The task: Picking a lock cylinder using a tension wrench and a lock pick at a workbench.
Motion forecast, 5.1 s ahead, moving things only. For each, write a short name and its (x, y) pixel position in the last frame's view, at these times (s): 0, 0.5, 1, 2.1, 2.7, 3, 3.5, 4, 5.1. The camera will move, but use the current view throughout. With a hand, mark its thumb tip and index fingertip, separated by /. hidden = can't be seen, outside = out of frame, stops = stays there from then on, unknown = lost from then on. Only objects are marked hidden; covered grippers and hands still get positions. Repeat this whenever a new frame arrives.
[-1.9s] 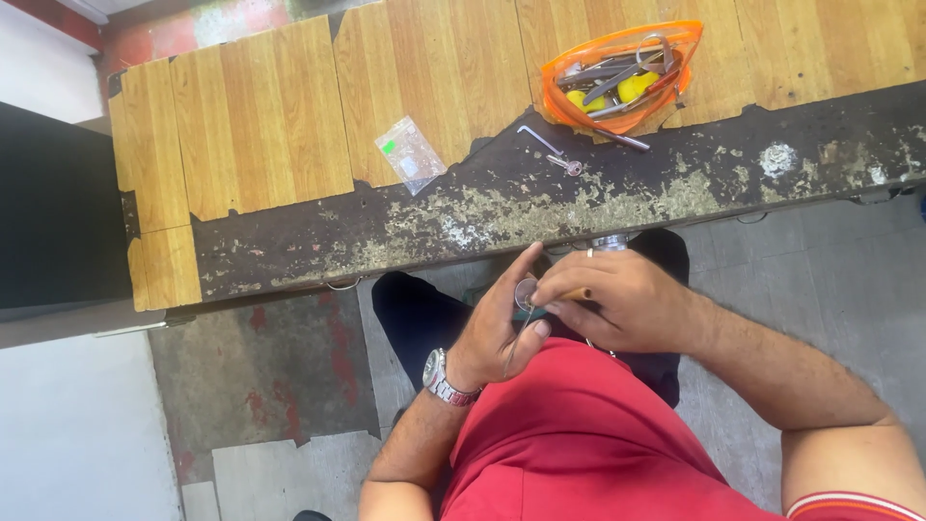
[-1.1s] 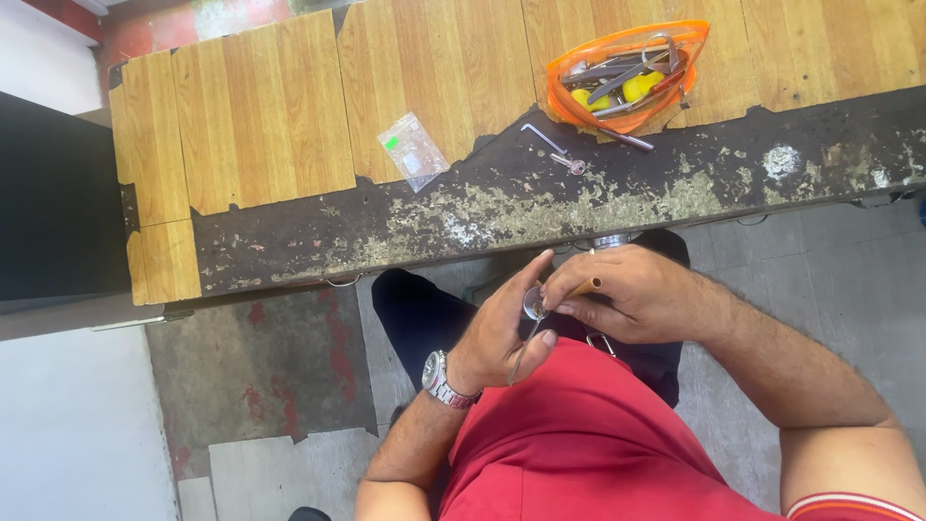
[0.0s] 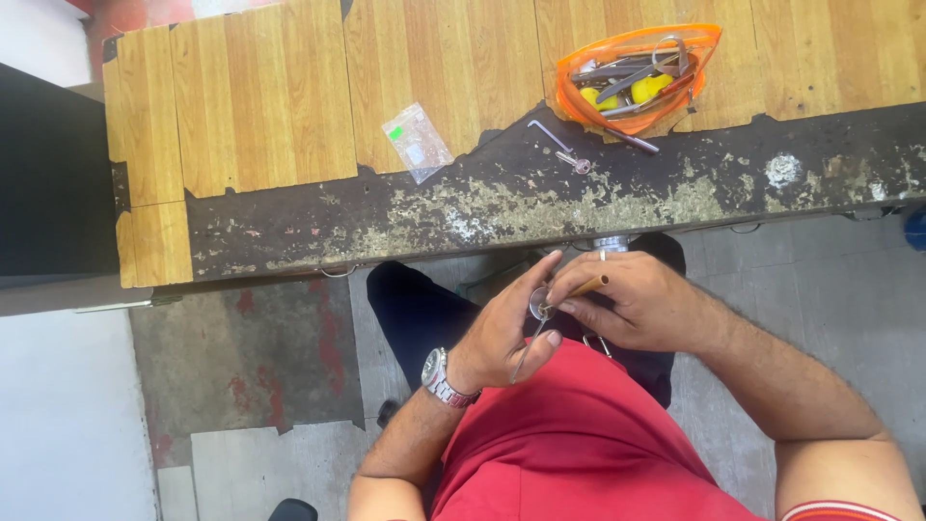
round silver lock cylinder: (540, 304) (536, 295) (536, 290) (540, 285) (538, 286) (541, 282) (529, 284) (528, 281) (570, 280)
lock pick with brown handle: (584, 287) (580, 290) (581, 292) (595, 270) (596, 269) (591, 281) (575, 259) (564, 269) (627, 243)
thin metal tension wrench: (540, 327) (536, 318) (538, 315) (544, 304) (540, 306) (534, 308) (525, 311) (527, 302) (562, 294)
left hand: (562, 338)/(556, 245) (557, 328)/(549, 238) (556, 324)/(547, 238) (559, 312)/(553, 240) (557, 315)/(550, 238) (558, 311)/(554, 234) (544, 304)/(541, 244) (542, 300)/(541, 242) (570, 292)/(587, 262)
right hand: (561, 302)/(550, 302) (555, 298)/(545, 292) (554, 293)/(547, 289) (564, 277)/(558, 273) (566, 281)/(562, 281) (564, 282)/(556, 282) (560, 277)/(550, 265) (550, 283)/(542, 273) (614, 250)/(602, 242)

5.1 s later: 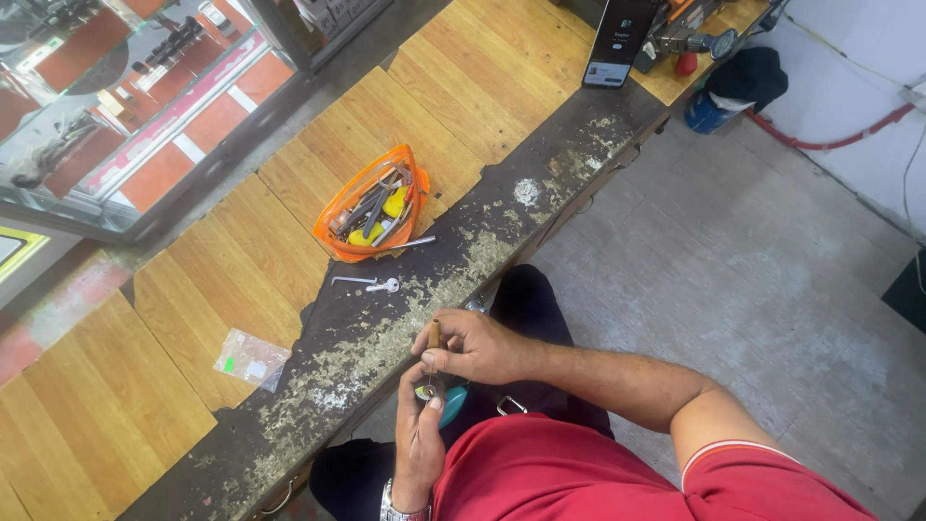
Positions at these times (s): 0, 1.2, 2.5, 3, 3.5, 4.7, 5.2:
round silver lock cylinder: (428, 389) (393, 389) (355, 436) (352, 434) (374, 407) stops
lock pick with brown handle: (434, 340) (391, 349) (345, 398) (340, 396) (368, 367) stops
left hand: (433, 400)/(433, 364) (402, 402)/(396, 367) (369, 446)/(356, 410) (365, 445)/(354, 409) (387, 419)/(379, 385) stops
right hand: (426, 355)/(418, 352) (629, 61)/(635, 83) unknown

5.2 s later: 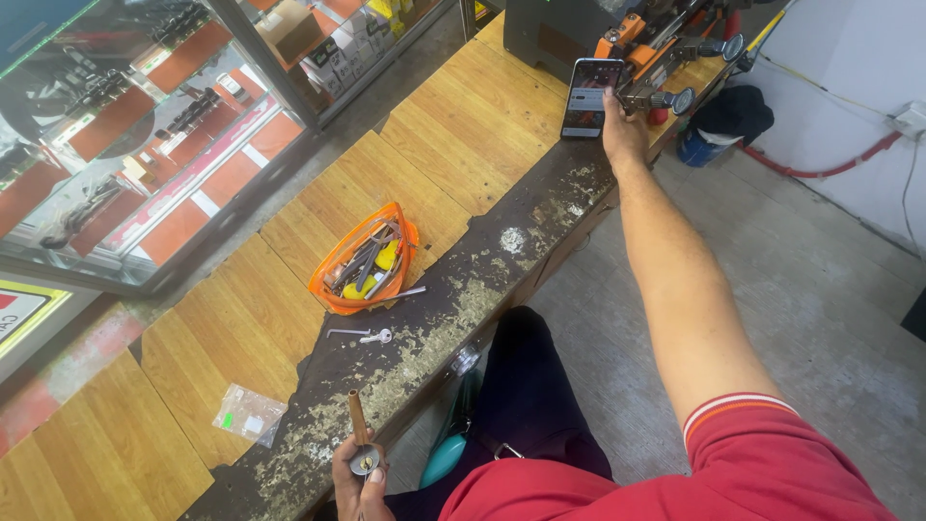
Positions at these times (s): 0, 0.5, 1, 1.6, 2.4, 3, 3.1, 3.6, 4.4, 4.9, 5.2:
round silver lock cylinder: (365, 460) (362, 460) (361, 464) (347, 486) (342, 492) (348, 480) (351, 476) (343, 466) (357, 420) (356, 414) (356, 413)
lock pick with brown handle: (357, 420) (356, 418) (355, 423) (343, 443) (337, 450) (344, 440) (349, 434) (339, 425) (358, 383) stops
left hand: (376, 469)/(371, 434) (372, 468)/(367, 432) (371, 474)/(368, 436) (357, 499)/(352, 458) (354, 501)/(344, 464) (358, 491)/(347, 455) (362, 488)/(350, 452) (353, 475)/(346, 441) (366, 423)/(360, 404) (366, 416)/(353, 392) (365, 416)/(351, 392)
right hand: (609, 90)/(614, 111) (615, 89)/(608, 115) (610, 125)/(619, 122) (458, 429)/(454, 421) (376, 356)/(385, 356) (376, 359)/(386, 358) (376, 358)/(387, 356) (375, 359)/(383, 357) (388, 364)/(374, 350) (370, 396)/(366, 368) (370, 402)/(363, 370)

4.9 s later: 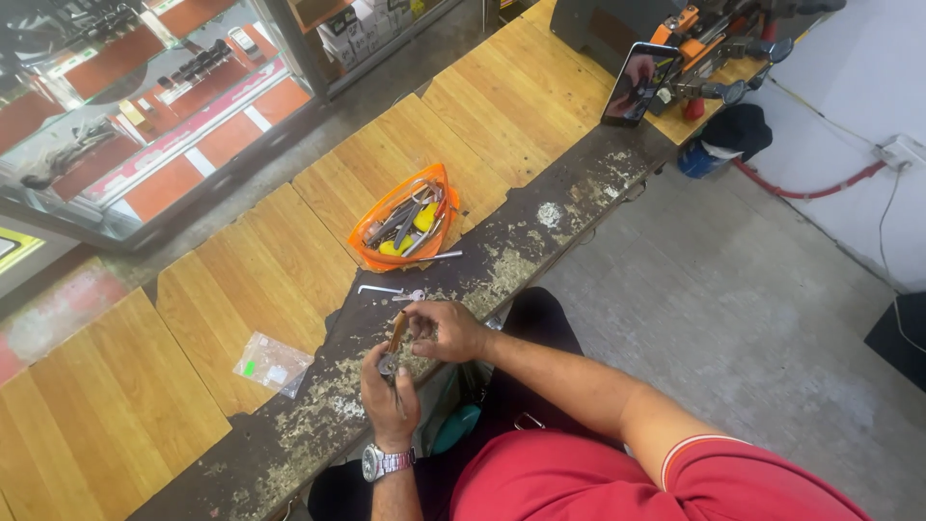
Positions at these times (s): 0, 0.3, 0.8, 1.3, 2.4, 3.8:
round silver lock cylinder: (388, 366) (387, 366) (385, 365) (385, 364) (399, 379) (417, 419)
lock pick with brown handle: (396, 333) (395, 333) (393, 332) (394, 331) (407, 347) (456, 416)
thin metal tension wrench: (395, 395) (396, 395) (394, 395) (394, 394) hidden (426, 457)
left hand: (398, 369)/(386, 345) (396, 370)/(383, 345) (395, 370)/(381, 345) (395, 370)/(382, 345) (409, 385)/(397, 357) (439, 430)/(421, 398)
right hand: (411, 346)/(401, 322) (413, 351)/(399, 323) (411, 352)/(396, 326) (409, 352)/(396, 325) (420, 347)/(395, 323) (432, 423)/(428, 427)

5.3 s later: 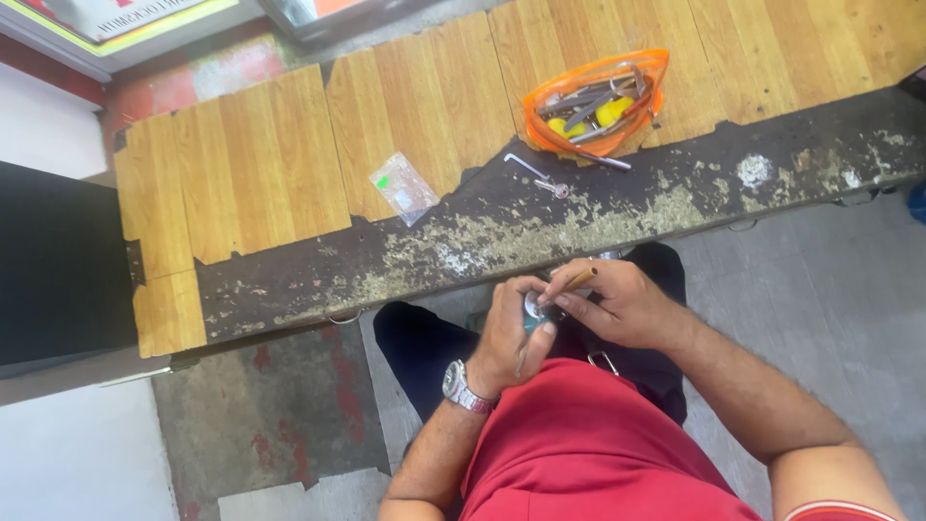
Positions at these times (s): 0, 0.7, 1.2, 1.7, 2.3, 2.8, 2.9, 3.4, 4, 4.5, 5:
round silver lock cylinder: (535, 304) (528, 292) (513, 288) (524, 289) (528, 297) (540, 301) (541, 305) (539, 304) (534, 299) (529, 315) (535, 313)
lock pick with brown handle: (576, 281) (554, 267) (541, 276) (563, 268) (560, 267) (577, 280) (579, 283) (580, 296) (577, 292) (587, 328) (588, 302)
thin metal tension wrench: (525, 352) (511, 338) (502, 329) (509, 325) (510, 336) (528, 345) (530, 351) (530, 348) (524, 350) (518, 360) (530, 361)
left hand: (552, 330)/(544, 287) (544, 312)/(534, 273) (523, 301)/(524, 277) (529, 304)/(534, 270) (534, 307)/(538, 282) (558, 321)/(548, 284) (560, 326)/(551, 288) (560, 327)/(550, 288) (552, 320)/(546, 283) (534, 378)/(546, 300) (552, 368)/(546, 295)
right hand: (557, 297)/(546, 294) (544, 282)/(535, 277) (528, 287)/(522, 283) (549, 283)/(541, 271) (550, 287)/(541, 279) (560, 297)/(553, 292) (564, 301)/(556, 297) (555, 306)/(548, 303) (550, 298)/(545, 295) (550, 326)/(547, 324) (557, 312)/(548, 312)

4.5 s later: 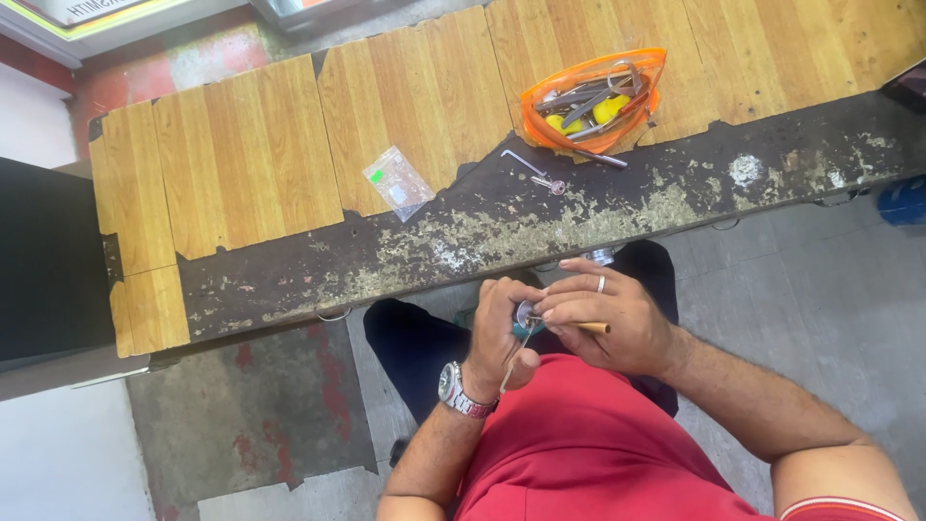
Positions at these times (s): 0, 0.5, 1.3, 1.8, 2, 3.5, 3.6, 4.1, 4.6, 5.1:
round silver lock cylinder: (527, 313) (533, 310) (535, 302) (538, 299) (537, 295) (546, 311) (547, 308) (548, 307) (541, 307) (536, 303)
lock pick with brown handle: (586, 326) (586, 299) (577, 283) (577, 275) (574, 292) (604, 321) (603, 296) (600, 306) (594, 303) (588, 296)
thin metal tension wrench: (515, 357) (529, 358) (528, 352) (528, 349) (530, 346) (539, 359) (541, 355) (541, 356) (534, 355) (536, 344)
left hand: (532, 375)/(542, 298) (552, 365)/(543, 293) (558, 332)/(541, 285) (565, 323)/(545, 280) (560, 320)/(545, 276) (575, 355)/(561, 297) (578, 353)/(560, 295) (578, 349)/(561, 293) (567, 349)/(555, 291) (566, 347)/(549, 284)
right hand: (549, 324)/(546, 322) (555, 310)/(547, 310) (551, 303)/(542, 299) (555, 295)/(544, 292) (549, 302)/(542, 298) (567, 324)/(561, 320) (566, 311)/(563, 307) (568, 312)/(558, 310) (561, 307)/(554, 307) (557, 301)/(552, 302)

